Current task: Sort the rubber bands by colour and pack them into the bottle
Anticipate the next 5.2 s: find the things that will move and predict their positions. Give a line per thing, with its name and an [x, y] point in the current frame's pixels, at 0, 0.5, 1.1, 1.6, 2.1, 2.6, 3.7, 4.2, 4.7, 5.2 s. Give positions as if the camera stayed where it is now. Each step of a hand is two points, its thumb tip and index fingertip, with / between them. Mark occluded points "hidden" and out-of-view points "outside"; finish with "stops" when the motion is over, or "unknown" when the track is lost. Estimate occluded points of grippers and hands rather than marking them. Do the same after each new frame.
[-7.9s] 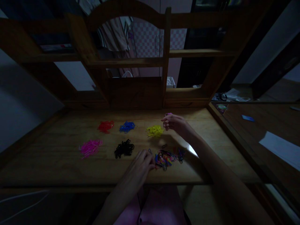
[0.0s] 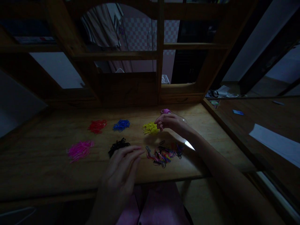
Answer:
small bunch of blue rubber bands: hidden hidden hidden hidden hidden [159, 156] [125, 127] hidden hidden hidden
left hand: [136, 164]/[140, 154] [159, 161]/[167, 158] [165, 155]/[165, 157] [157, 149]/[155, 152] [160, 157]/[162, 157] [160, 154]/[161, 156] [125, 130]/[127, 129] [140, 150]/[143, 146] [147, 149]/[151, 152] [155, 157]/[163, 154]

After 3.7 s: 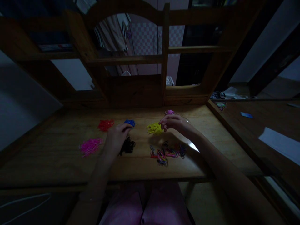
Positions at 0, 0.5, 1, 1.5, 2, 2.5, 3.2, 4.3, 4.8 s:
small bunch of pink rubber bands: hidden hidden hidden [163, 154] hidden hidden [173, 155] [177, 154] [178, 156]
left hand: [131, 129]/[133, 128] [144, 148]/[147, 144] [151, 148]/[155, 151] [158, 156]/[167, 153] [157, 153]/[164, 154] [163, 155]/[165, 157] [174, 157]/[175, 155] [179, 156]/[178, 152] [179, 156]/[179, 156]

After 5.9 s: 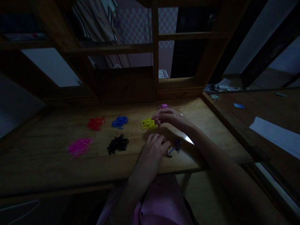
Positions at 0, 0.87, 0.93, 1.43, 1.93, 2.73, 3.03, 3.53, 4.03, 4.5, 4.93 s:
small bunch of pink rubber bands: [146, 144] [119, 146] [109, 148] [74, 147] hidden hidden hidden hidden hidden hidden hidden
small bunch of red rubber bands: hidden [147, 156] [147, 156] [147, 156] [147, 156] [146, 156] [146, 156] [148, 156] [149, 141] [148, 141] [146, 140]
left hand: [168, 150]/[172, 147] [122, 147]/[117, 145] [114, 149]/[108, 147] [74, 149]/[73, 149] unknown

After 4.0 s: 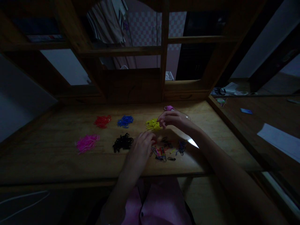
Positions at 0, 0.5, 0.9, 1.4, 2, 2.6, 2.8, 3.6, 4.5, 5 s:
small bunch of red rubber bands: [153, 142] [152, 141] [151, 140] [158, 148] [159, 149] [159, 150] [159, 151] [151, 150] [154, 147] [152, 144]
left hand: [153, 141]/[156, 140] [154, 143]/[155, 145] [153, 138]/[155, 141] [160, 145]/[162, 148] [162, 145]/[162, 147] [161, 149]/[162, 151] [160, 147]/[162, 150] [151, 144]/[153, 149] [155, 146]/[160, 148] [153, 153]/[162, 148]
right hand: [163, 119]/[160, 122] [163, 120]/[158, 123] [162, 120]/[158, 123] [163, 120]/[158, 123] [162, 121]/[158, 124] [161, 123]/[157, 126] stops

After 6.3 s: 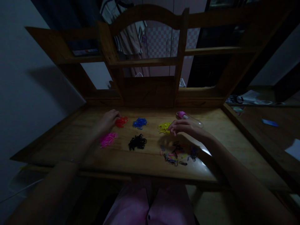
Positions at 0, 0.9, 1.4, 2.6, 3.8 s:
left hand: [120, 118]/[121, 119] [156, 139]/[159, 138] [188, 146]/[199, 150] [180, 143]/[182, 148] [190, 150]/[194, 154]
right hand: [174, 127]/[171, 130] [177, 123]/[173, 125] [184, 115]/[180, 117] stops

